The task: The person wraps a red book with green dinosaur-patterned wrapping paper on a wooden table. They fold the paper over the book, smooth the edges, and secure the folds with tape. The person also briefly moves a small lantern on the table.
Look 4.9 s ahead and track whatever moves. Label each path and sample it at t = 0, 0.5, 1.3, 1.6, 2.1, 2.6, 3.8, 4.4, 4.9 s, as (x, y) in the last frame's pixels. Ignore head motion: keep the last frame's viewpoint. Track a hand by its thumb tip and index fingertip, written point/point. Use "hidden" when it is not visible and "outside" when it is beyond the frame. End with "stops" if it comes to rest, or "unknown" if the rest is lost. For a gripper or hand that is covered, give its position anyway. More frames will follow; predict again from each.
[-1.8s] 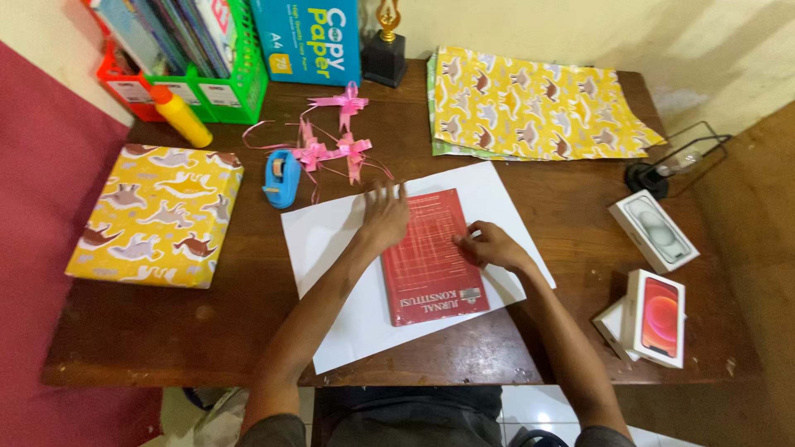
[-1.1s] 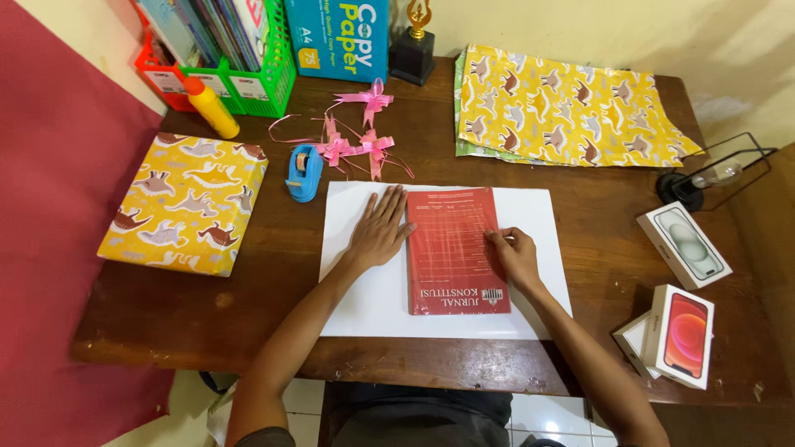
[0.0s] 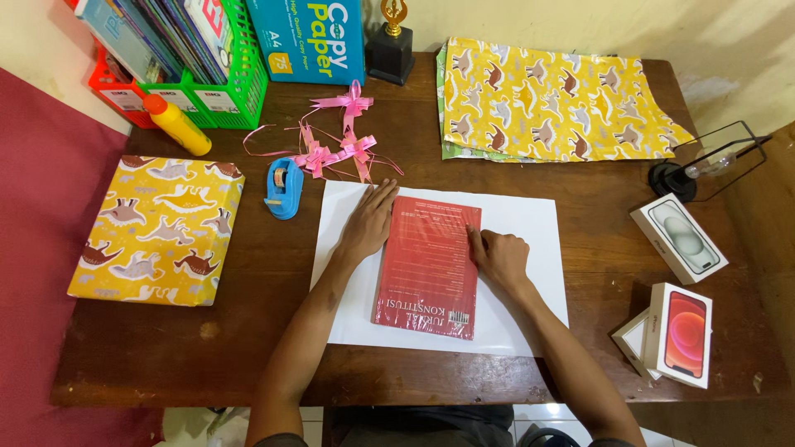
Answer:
red book: (429, 264) (435, 254) (442, 249) (441, 250) (440, 252) (437, 254) (438, 252) (434, 252) (430, 254)
left hand: (387, 209)/(395, 186) (388, 209)/(389, 184) (386, 211)/(390, 199) (394, 207)/(388, 186) (392, 205)/(389, 190) (438, 251)/(433, 210) (413, 247)/(391, 193) (363, 237)/(316, 209) (340, 235)/(317, 237)
right hand: (470, 229)/(481, 252) (472, 207)/(487, 231) (467, 215)/(485, 226) (468, 222)/(485, 229) (464, 228)/(488, 233) (458, 224)/(475, 218) (442, 238)/(459, 197) (424, 256)/(428, 213) (422, 256)/(427, 213)

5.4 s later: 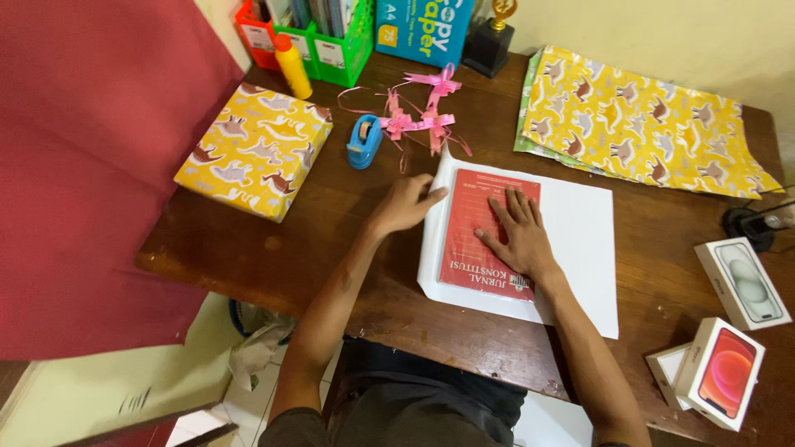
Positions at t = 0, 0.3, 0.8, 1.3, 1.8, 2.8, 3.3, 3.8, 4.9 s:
red book: (488, 233) (488, 235) (493, 237) (518, 247) (518, 256) (519, 261) (516, 271) (554, 289) (554, 289)
green dinosaur wrapping paper sheet with white back: (515, 243) (522, 244) (525, 244) stops
left hand: (442, 194)/(427, 198) (442, 189)/(446, 167) (457, 190)/(457, 169) (477, 200)/(473, 175) (489, 217)/(484, 189) (503, 233)/(503, 187) (503, 256)/(498, 217) (491, 200)/(482, 170) (499, 230)/(501, 190)
right hand: (479, 233)/(494, 196) (478, 233)/(492, 197) (490, 221)/(496, 196) (528, 202)/(519, 186) (514, 214)/(528, 185) (508, 212)/(508, 197) stops

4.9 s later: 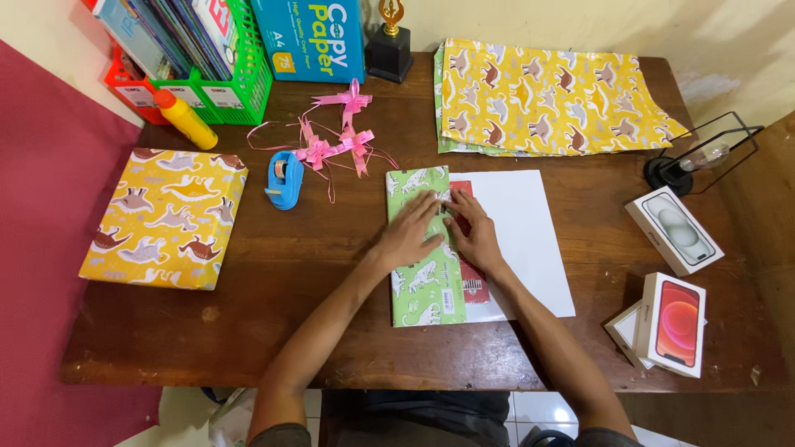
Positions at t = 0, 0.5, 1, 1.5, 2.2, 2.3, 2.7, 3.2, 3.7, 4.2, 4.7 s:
green dinosaur wrapping paper sheet with white back: (476, 245) (478, 247) (521, 258) (516, 263) (517, 260) (518, 257) (515, 257) (464, 239) (451, 232) stops
left hand: (444, 236)/(437, 195) (446, 224)/(438, 182) (499, 225)/(503, 188) (505, 228)/(522, 195) (504, 230)/(510, 195) (502, 238)/(511, 203) (486, 219)/(483, 184) (430, 211)/(410, 173) (407, 199)/(385, 166) (407, 203)/(391, 169) (419, 218)/(410, 180)
right hand: (446, 221)/(446, 201) (453, 220)/(451, 205) (506, 225)/(508, 211) (515, 232)/(516, 218) (516, 228)/(516, 219) (515, 228)/(515, 219) (507, 222)/(506, 216) (443, 207)/(441, 202) (429, 206)/(426, 201) stops

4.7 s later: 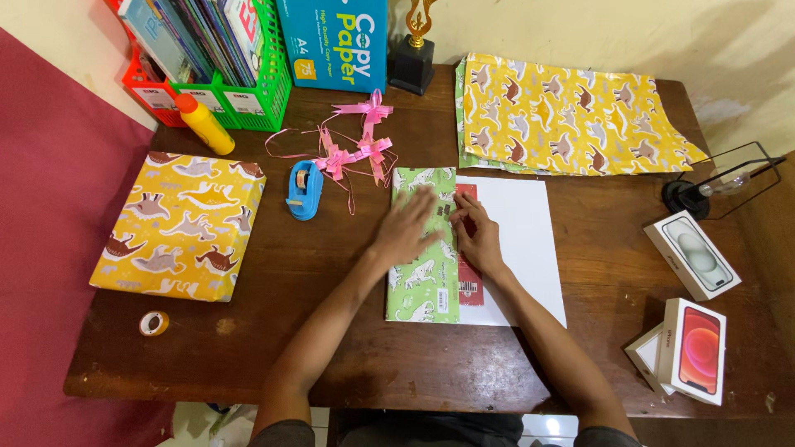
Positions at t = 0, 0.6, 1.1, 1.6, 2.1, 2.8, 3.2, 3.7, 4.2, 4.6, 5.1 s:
left hand: (445, 231)/(435, 192) (436, 226)/(426, 190) (460, 260)/(446, 216) (443, 232)/(424, 197) (438, 223)/(417, 185) (439, 229)/(418, 193) (442, 230)/(431, 192) (460, 251)/(452, 208) (446, 238)/(428, 205) (433, 214)/(414, 177) (457, 251)/(443, 205)

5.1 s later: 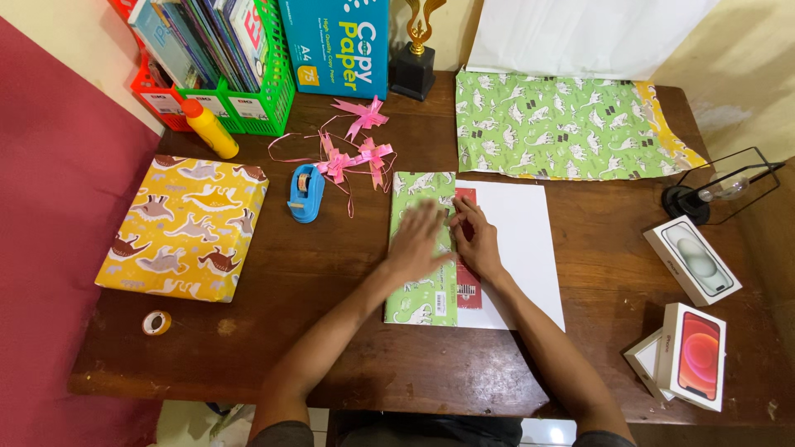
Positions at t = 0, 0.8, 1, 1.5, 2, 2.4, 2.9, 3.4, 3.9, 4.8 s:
left hand: (454, 255)/(441, 210) (433, 221)/(404, 191) (441, 234)/(415, 208) (445, 231)/(426, 197) (435, 221)/(420, 188) (447, 242)/(438, 204) (451, 250)/(444, 213) (457, 256)/(446, 216) (451, 246)/(436, 207) (438, 228)/(419, 195)

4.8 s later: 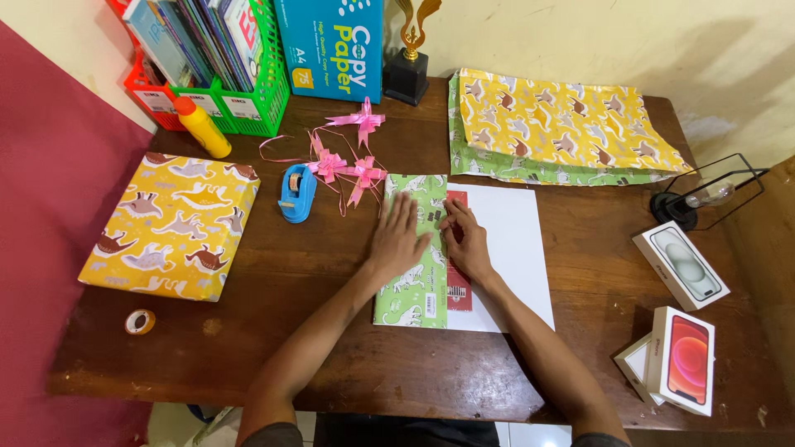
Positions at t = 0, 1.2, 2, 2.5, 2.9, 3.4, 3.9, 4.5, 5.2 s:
left hand: (430, 231)/(412, 199) (440, 244)/(421, 209) (444, 254)/(437, 215) (436, 241)/(410, 203) (428, 223)/(413, 189) (428, 222)/(412, 186) (438, 235)/(426, 198) (429, 227)/(415, 188) (417, 219)/(400, 186)

